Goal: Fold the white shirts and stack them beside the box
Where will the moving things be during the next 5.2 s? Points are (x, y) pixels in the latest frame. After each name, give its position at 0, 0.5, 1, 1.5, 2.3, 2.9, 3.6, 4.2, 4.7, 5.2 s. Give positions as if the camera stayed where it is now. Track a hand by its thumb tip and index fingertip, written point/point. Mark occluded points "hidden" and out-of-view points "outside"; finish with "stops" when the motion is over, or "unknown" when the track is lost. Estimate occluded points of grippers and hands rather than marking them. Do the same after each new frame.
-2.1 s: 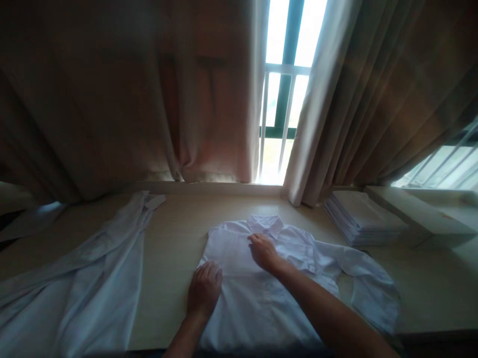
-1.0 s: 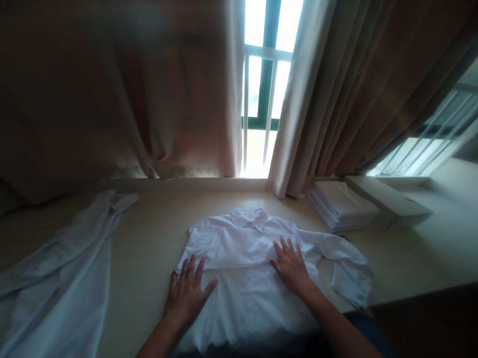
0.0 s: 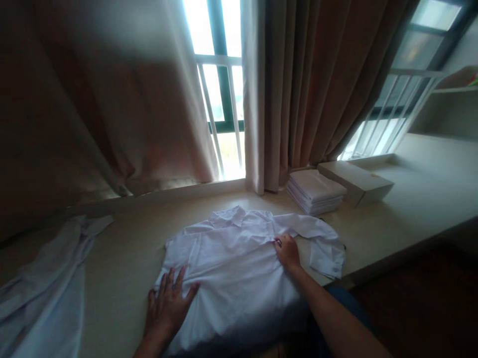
right hand: (277, 241)/(275, 239) (279, 238)/(278, 237) (278, 234)/(278, 234) (278, 234)/(279, 234) (275, 240)/(274, 233) (261, 260)/(259, 245) (304, 238)/(304, 232) (219, 248)/(215, 236) (193, 237)/(200, 224) (309, 250)/(316, 241)

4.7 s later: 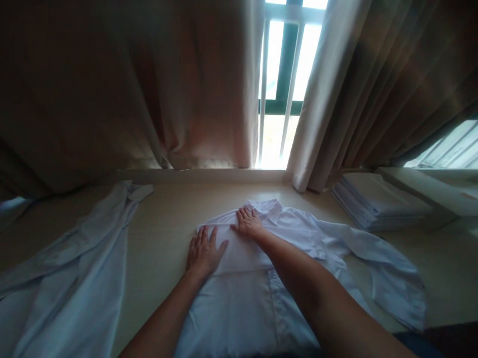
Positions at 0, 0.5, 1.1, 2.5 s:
white collared long-sleeve shirt: (261, 278) (272, 282) (273, 287) (273, 292)
left hand: (225, 243)/(214, 228) (256, 249)/(248, 232) (300, 279)/(291, 256) unknown
right hand: (230, 225)/(236, 211) (385, 279)/(393, 269) (414, 314)/(420, 303) outside

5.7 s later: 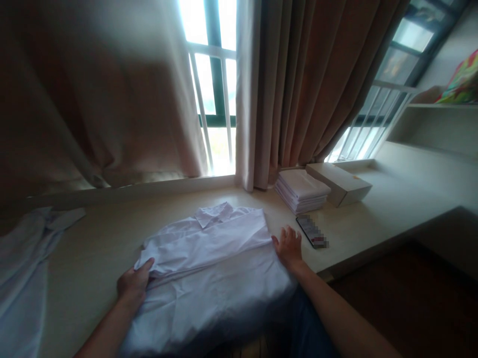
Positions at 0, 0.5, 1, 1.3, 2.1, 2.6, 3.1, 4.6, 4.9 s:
white collared long-sleeve shirt: (217, 273) (210, 276) (209, 277) (208, 276) (218, 264) (217, 267) (216, 266) (216, 258) (216, 259)
right hand: (275, 236)/(281, 229) (264, 242)/(265, 239) (267, 244)/(266, 242) (265, 241)/(266, 241) (246, 228)/(252, 215) (251, 224)/(253, 218) (253, 224)/(253, 220) (279, 238)/(276, 237) (277, 239)/(275, 238)

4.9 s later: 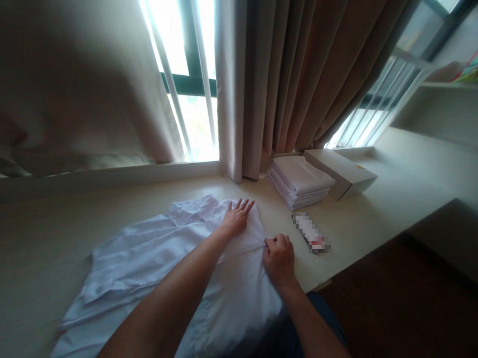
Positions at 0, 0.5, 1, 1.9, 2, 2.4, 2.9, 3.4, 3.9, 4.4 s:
white collared long-sleeve shirt: (187, 278) (192, 294) (187, 293) (186, 290) (188, 287) (187, 285) (189, 290) (189, 282) (183, 287) (191, 304)
left hand: (245, 216)/(254, 203) (145, 282)/(135, 261) (133, 269)/(123, 252) (127, 271)/(122, 249) (128, 270)/(122, 248) (132, 269)/(123, 246) (132, 270)/(122, 246) (135, 256)/(125, 236) (114, 270)/(100, 252) outside
right hand: (270, 246)/(267, 244) (238, 231)/(246, 216) (232, 234)/(240, 217) (232, 229)/(239, 213) (232, 229)/(239, 213) (232, 228)/(240, 212) (232, 228)/(239, 213) (230, 221)/(236, 207) (248, 228)/(253, 215) (296, 300)/(305, 289)

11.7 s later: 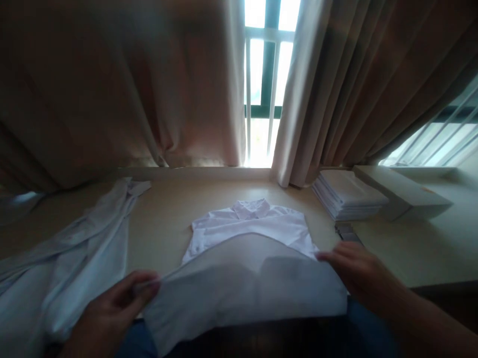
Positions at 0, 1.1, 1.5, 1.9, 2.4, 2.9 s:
white collared long-sleeve shirt: (250, 264) hidden hidden (259, 313) (240, 242) (244, 243)

